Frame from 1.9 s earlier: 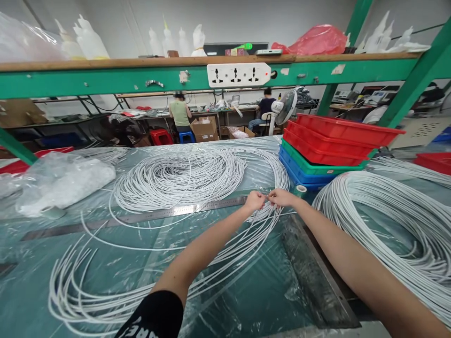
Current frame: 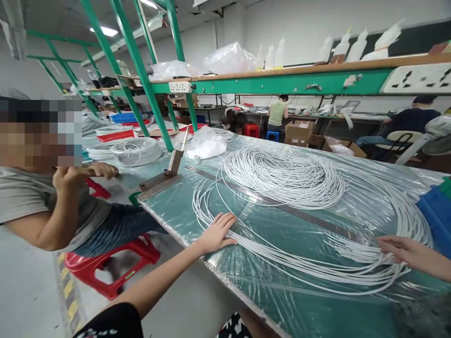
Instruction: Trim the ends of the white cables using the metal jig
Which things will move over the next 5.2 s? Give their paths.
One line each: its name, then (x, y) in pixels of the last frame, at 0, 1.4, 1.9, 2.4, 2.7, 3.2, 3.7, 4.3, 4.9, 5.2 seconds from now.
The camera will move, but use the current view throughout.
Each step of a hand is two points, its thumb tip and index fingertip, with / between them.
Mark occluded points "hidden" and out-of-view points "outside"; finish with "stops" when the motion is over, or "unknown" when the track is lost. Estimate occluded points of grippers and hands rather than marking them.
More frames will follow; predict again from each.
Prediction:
white cable: hidden (102, 189) (119, 190) (189, 210) (272, 233) (296, 231) (323, 250) (329, 253) (326, 254) (324, 252)
bundle of cut white cables: (300, 266) (296, 239) (316, 248) (302, 229) (305, 231) (310, 233) stops
left hand: (238, 245)/(240, 218) (221, 231)/(226, 215) (163, 222)/(164, 220) unknown

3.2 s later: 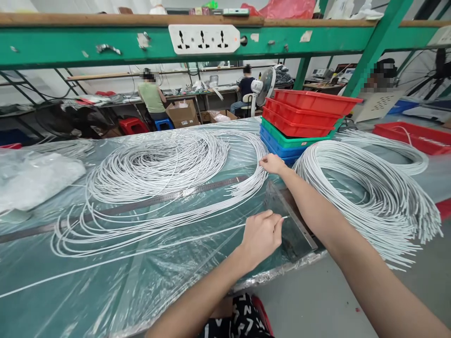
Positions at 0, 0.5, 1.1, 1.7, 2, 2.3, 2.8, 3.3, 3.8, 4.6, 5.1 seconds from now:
white cable: (130, 255) (165, 250) (169, 249) (170, 250) (169, 250) (169, 250) (169, 250) (169, 250) (169, 250) (175, 243) (178, 241)
left hand: (280, 219)/(279, 229) (280, 218)/(278, 227) (280, 218)/(278, 226) (279, 218)/(278, 226) (279, 218)/(278, 226) (279, 219)/(278, 227) (279, 219)/(278, 227) (279, 218)/(278, 225) (279, 218)/(279, 226) (280, 218)/(278, 226) (269, 199)/(270, 205)

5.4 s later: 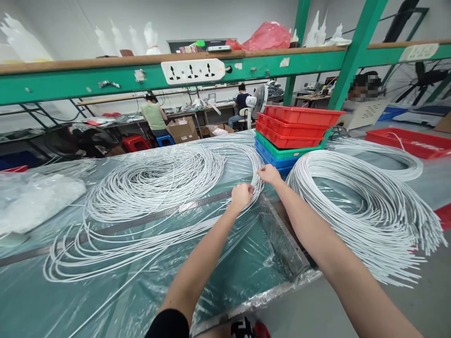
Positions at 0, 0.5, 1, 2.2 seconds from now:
white cable: (144, 268) (101, 319) outside hidden
bundle of cut white cables: (208, 225) (216, 224) (219, 236) (195, 263)
left hand: (253, 188)/(254, 192) (225, 212)/(223, 199) (203, 251)/(209, 237) (202, 267)/(207, 253)
right hand: (258, 173)/(257, 175) (258, 175)/(257, 176) (250, 168)/(249, 171) (221, 235)/(220, 239)

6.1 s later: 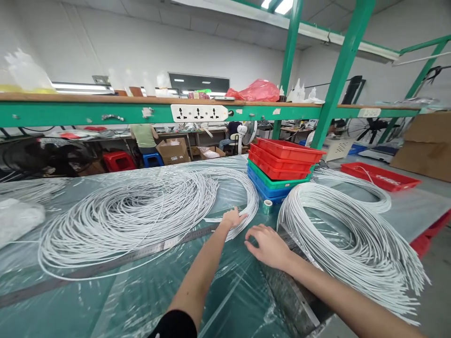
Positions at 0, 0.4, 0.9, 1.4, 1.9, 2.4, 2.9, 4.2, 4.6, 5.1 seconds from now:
white cable: hidden hidden hidden hidden hidden outside (202, 313) (200, 320) (196, 322) (191, 325)
bundle of cut white cables: (243, 221) (242, 222) (247, 235) (246, 229) (245, 224) stops
left hand: (248, 212)/(240, 212) (232, 227)/(233, 221) unknown
right hand: (248, 241)/(248, 241) (249, 242)/(249, 244) (256, 255)/(255, 251) unknown

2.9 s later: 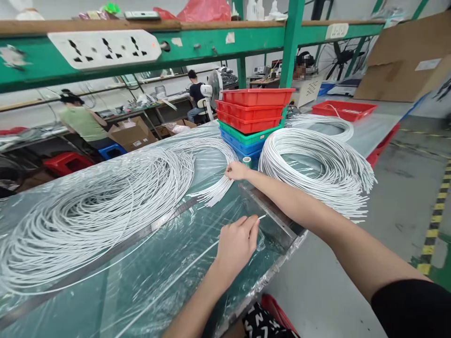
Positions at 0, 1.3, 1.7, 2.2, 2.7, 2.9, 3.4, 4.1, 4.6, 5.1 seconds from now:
white cable: (180, 276) (182, 282) (178, 286) (175, 290) (175, 291) (175, 291) (175, 291) (173, 296) stops
left hand: (256, 221)/(258, 222) (259, 223)/(260, 231) stops

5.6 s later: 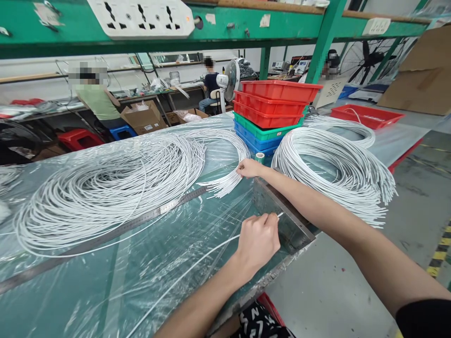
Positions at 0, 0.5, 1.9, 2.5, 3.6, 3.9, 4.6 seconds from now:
white cable: (185, 274) (164, 265) (116, 239) (149, 257) stops
white cable: hidden hidden hidden hidden hidden outside (163, 274)
left hand: (271, 221)/(274, 227) (237, 187)/(238, 194) (36, 280)/(35, 290) (49, 295)/(45, 289) unknown
right hand: (238, 173)/(239, 176) (226, 170)/(234, 178) (251, 168)/(260, 172) (248, 174)/(259, 175) (250, 182)/(264, 179) (250, 178)/(259, 180) (250, 179)/(258, 177)

